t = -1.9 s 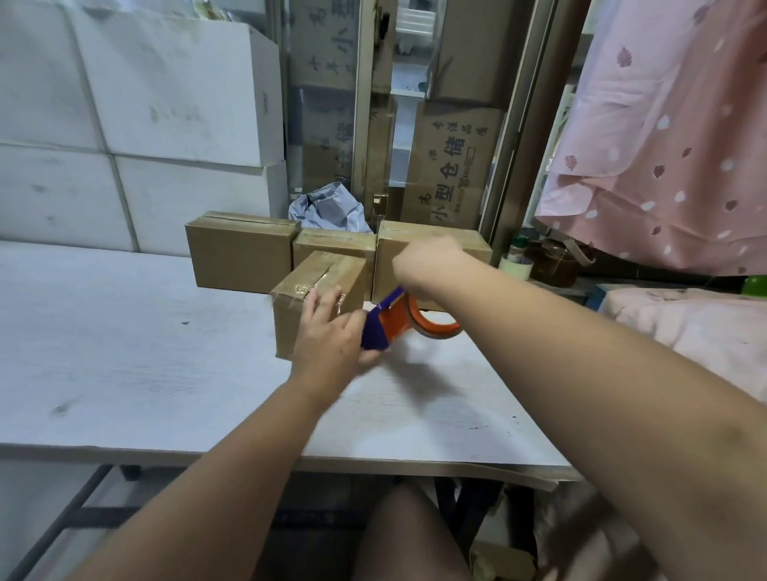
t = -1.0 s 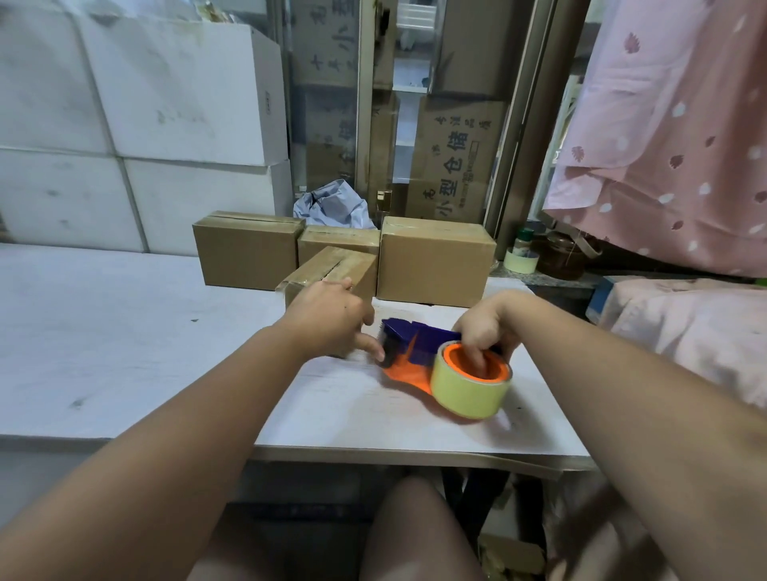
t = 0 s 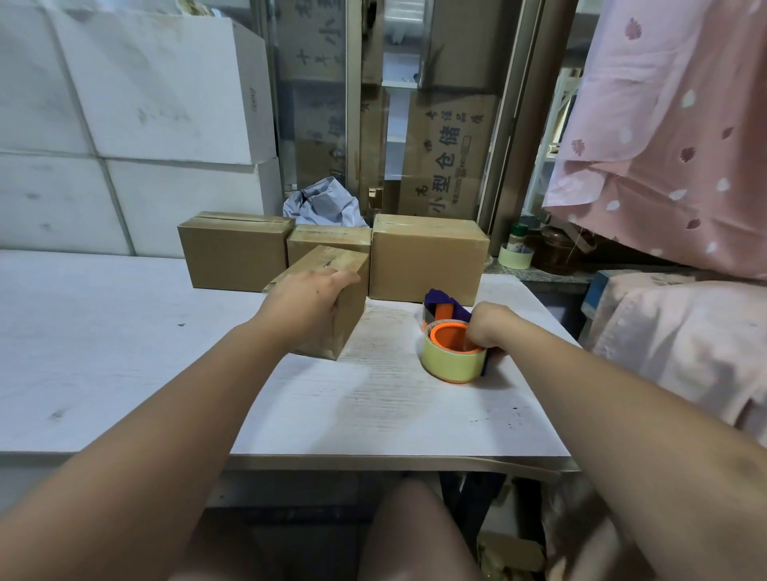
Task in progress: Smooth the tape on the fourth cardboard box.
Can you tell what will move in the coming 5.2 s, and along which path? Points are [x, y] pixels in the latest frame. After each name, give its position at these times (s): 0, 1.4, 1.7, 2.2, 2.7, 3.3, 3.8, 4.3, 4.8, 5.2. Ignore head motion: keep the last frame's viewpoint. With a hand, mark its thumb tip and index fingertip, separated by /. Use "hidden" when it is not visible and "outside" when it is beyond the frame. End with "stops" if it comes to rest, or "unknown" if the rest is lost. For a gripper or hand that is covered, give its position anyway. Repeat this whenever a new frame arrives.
small brown cardboard box: [324, 300] [332, 308] stops
left hand: [329, 290]/[359, 266] [314, 292]/[315, 288] [310, 290]/[314, 290] [306, 292]/[314, 290] [289, 304]/[302, 283] [301, 304]/[308, 289] [313, 304]/[306, 300] [316, 306]/[304, 300] [285, 311]/[305, 298] [319, 295]/[306, 302]
right hand: [467, 340]/[474, 338] [357, 284]/[349, 291] [364, 307]/[354, 302] [379, 312]/[373, 312] [379, 294]/[354, 283] [375, 303]/[359, 286] [372, 306]/[359, 286] [368, 307]/[359, 285] [368, 289]/[357, 295] [364, 300]/[358, 287]

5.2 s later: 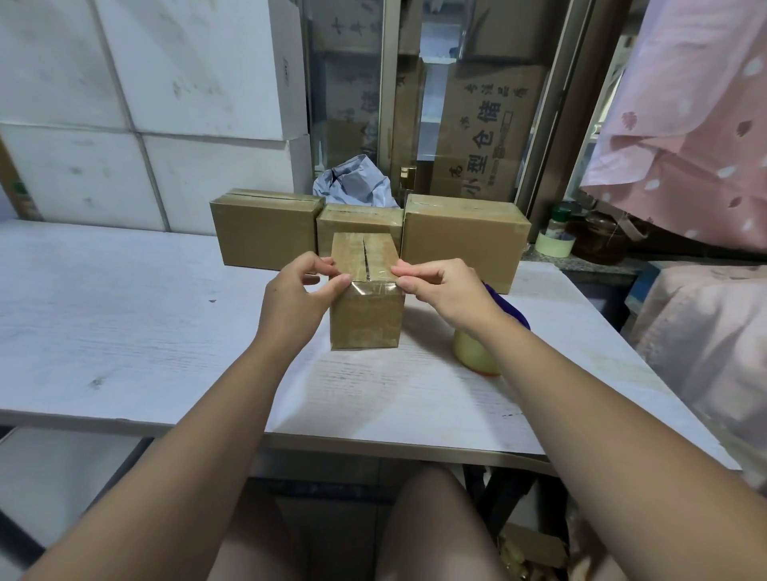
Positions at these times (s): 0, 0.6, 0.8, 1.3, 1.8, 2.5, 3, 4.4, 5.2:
small brown cardboard box: [366, 290] [366, 291] [366, 290] [366, 290] [365, 291] [338, 287] [266, 275] [157, 208] [182, 218]
left hand: [349, 276]/[335, 283] [359, 285]/[356, 267] [368, 281]/[358, 271] [359, 286]/[361, 265] [342, 280]/[353, 259] [358, 300]/[347, 273] [305, 301]/[288, 259] [119, 176]/[99, 178] [158, 192]/[116, 193]
right hand: [395, 283]/[390, 269] [395, 283]/[391, 268] [386, 278]/[391, 266] [397, 288]/[393, 268] [407, 286]/[393, 268] [373, 284]/[385, 250] [311, 278]/[317, 249] [193, 202]/[184, 190] [227, 213]/[216, 187]

